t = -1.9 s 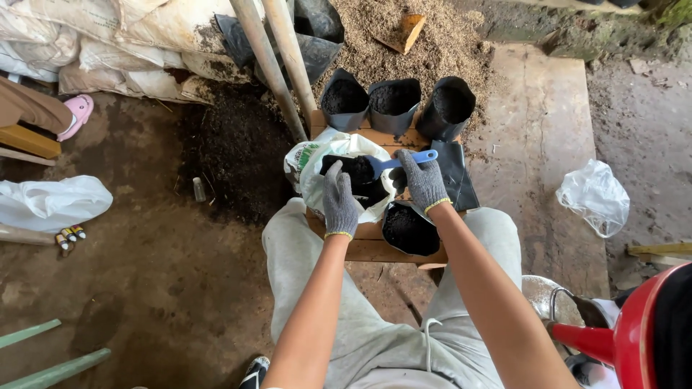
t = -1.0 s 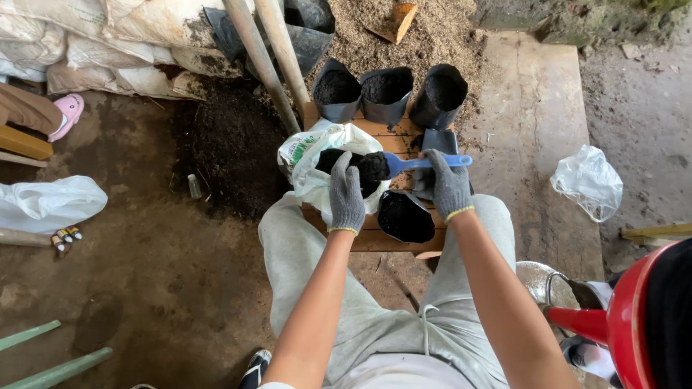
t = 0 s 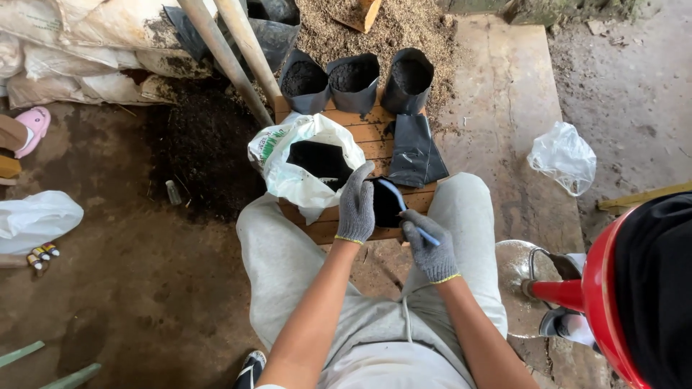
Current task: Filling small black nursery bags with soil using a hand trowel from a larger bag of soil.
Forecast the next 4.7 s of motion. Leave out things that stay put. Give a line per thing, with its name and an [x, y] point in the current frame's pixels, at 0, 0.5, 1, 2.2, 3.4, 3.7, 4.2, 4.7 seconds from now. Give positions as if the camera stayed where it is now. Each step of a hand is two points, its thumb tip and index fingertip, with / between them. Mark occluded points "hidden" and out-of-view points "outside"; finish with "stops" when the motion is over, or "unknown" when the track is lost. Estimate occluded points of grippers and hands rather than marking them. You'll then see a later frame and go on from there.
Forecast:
blue plastic hand trowel: [408, 214] [417, 206] [411, 216] [408, 213] [416, 205] [410, 197] [404, 205] [412, 208]
left hand: [366, 179]/[373, 161] [362, 178]/[374, 159] [362, 184]/[377, 162] [392, 220]/[385, 166] [373, 215]/[357, 165] [359, 211]/[343, 164] [358, 212]/[347, 165] [351, 212]/[336, 168]
right hand: [405, 220]/[402, 211] [420, 218]/[418, 207] [418, 211]/[412, 216] [412, 209]/[407, 213] [419, 195]/[421, 192] [414, 190]/[414, 185] [405, 198]/[409, 194] [422, 200]/[421, 198]

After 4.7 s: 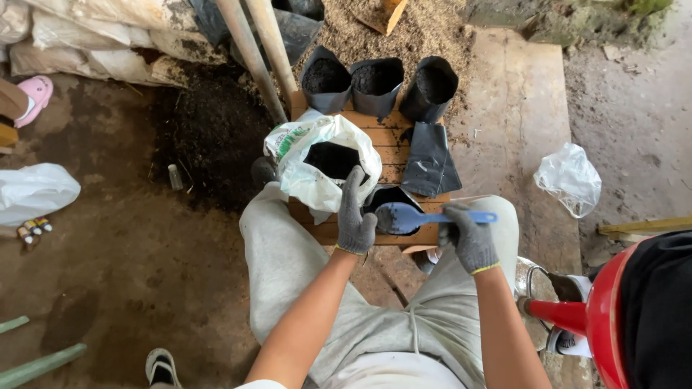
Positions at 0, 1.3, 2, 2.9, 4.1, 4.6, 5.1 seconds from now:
blue plastic hand trowel: [428, 218] [368, 161] [410, 172] [420, 232] [420, 237] [424, 220] [427, 216]
left hand: [371, 218]/[357, 171] [317, 186]/[305, 163] [350, 211]/[332, 164] [391, 230]/[379, 178] [352, 213]/[351, 184] [372, 223]/[353, 198] [381, 218]/[355, 191]
right hand: [440, 211]/[437, 209] [358, 139]/[376, 154] [431, 154]/[416, 164] [417, 240]/[416, 228] [424, 224]/[423, 222] [433, 210]/[429, 210] [433, 209]/[426, 209]

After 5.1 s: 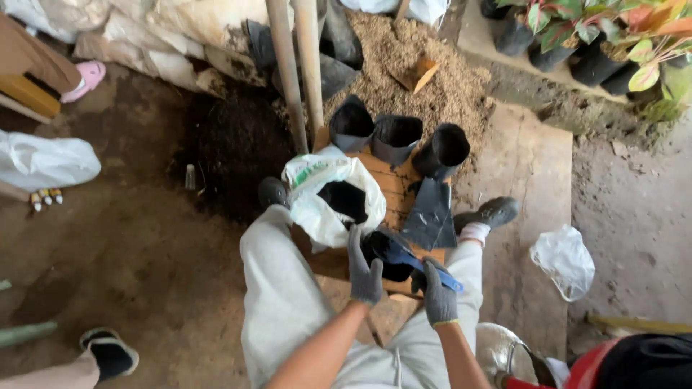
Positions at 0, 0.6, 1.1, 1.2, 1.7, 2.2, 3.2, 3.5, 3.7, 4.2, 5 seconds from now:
blue plastic hand trowel: [419, 266] [415, 275] [414, 271] [416, 270] [424, 263] [421, 266] [382, 195] [359, 182] [351, 181] [341, 173] [349, 186]
left hand: [376, 259]/[358, 228] [355, 248]/[351, 225] [363, 254]/[359, 224] [367, 255]/[361, 223] [376, 262]/[365, 223] [382, 258]/[368, 221] [329, 194]/[296, 161] [327, 196]/[309, 165] [325, 188]/[312, 167] [302, 156]/[306, 162] [320, 166]/[313, 170]
right hand: [427, 260]/[420, 259] [428, 271]/[420, 276] [419, 269]/[415, 265] [419, 267]/[416, 264] [426, 262]/[424, 258] [427, 259]/[418, 260] [377, 197]/[374, 194] [340, 181]/[340, 180] [331, 167]/[336, 171] [340, 174]/[339, 176] [345, 187]/[345, 188]

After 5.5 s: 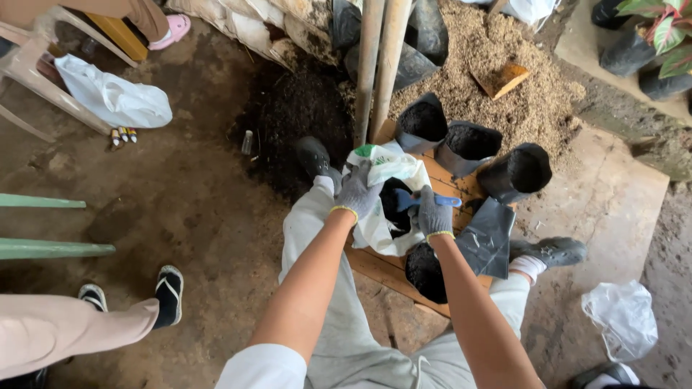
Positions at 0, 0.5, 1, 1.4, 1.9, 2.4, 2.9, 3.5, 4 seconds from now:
blue plastic hand trowel: [422, 201] [432, 201] [458, 213] [481, 250] [469, 306] [469, 317] [460, 314] [467, 308] [458, 299]
left hand: [383, 180]/[369, 161] [389, 185]/[371, 163] [366, 193]/[366, 173] [406, 219]/[410, 191] [430, 264]/[442, 250] [426, 265]/[438, 245] [416, 255]/[431, 240] [422, 262]/[426, 230] [409, 261]/[423, 234]
right hand: [418, 188]/[411, 202] [438, 186]/[425, 197] [473, 199]/[455, 208] [497, 238]/[481, 247] [473, 291]/[459, 297] [461, 313]/[451, 302] [470, 302]/[462, 314] [476, 293]/[465, 304] [467, 287]/[459, 298]

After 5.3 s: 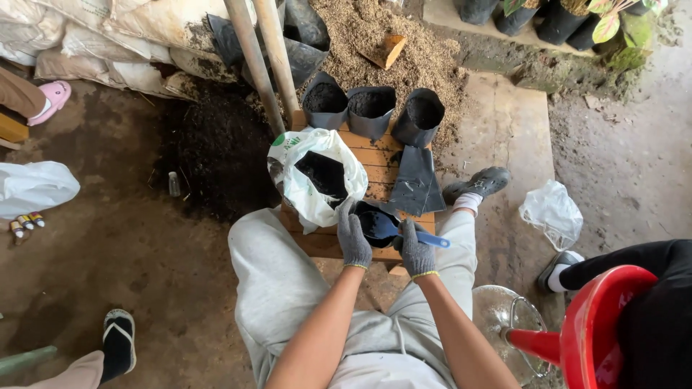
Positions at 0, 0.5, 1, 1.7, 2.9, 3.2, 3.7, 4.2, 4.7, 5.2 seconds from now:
blue plastic hand trowel: [402, 232] [413, 237] [416, 230] [373, 185] [367, 171] [398, 194] [411, 234] [405, 234] [424, 229] [410, 229]
left hand: [348, 211]/[351, 195] [350, 214]/[352, 197] [353, 215]/[354, 195] [309, 207]/[309, 184] [312, 196]/[307, 175] [332, 207]/[329, 174] [361, 214]/[361, 184] [365, 217]/[369, 190] [351, 211]/[362, 188] [351, 212]/[361, 189]
right hand: [402, 216]/[397, 231] [419, 221]/[413, 236] [419, 218]/[413, 233] [364, 179]/[364, 182] [371, 160]/[361, 167] [405, 182]/[394, 186] [408, 223]/[402, 226] [399, 238]/[392, 227] [433, 221]/[421, 226] [409, 219]/[403, 228]

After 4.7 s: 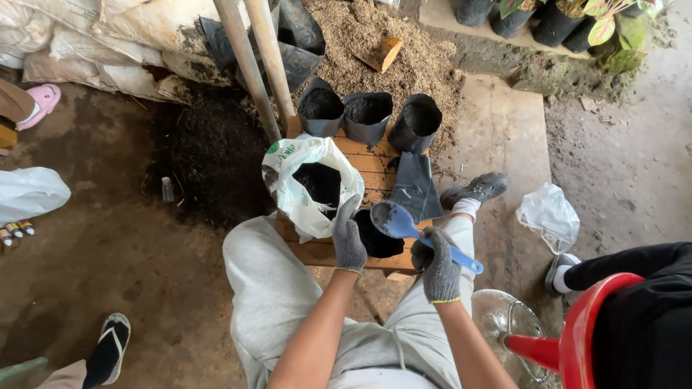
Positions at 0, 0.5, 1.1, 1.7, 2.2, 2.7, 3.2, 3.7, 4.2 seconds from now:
blue plastic hand trowel: [423, 238] [408, 237] [411, 233] [405, 237] [411, 241] [413, 244] [413, 242] [414, 236] [367, 186]
left hand: [347, 221]/[359, 196] [348, 222]/[357, 197] [339, 223]/[339, 194] [351, 227]/[351, 195] [363, 234]/[358, 199] [366, 236]/[359, 201] [363, 236]/[354, 200] [362, 236]/[350, 200] [294, 226]/[282, 194]
right hand: [431, 230]/[419, 235] [407, 226]/[401, 235] [409, 223]/[407, 230] [406, 227]/[401, 234] [411, 232]/[406, 239] [413, 234]/[407, 240] [412, 231]/[408, 239] [413, 226]/[408, 234] [363, 176]/[363, 179]

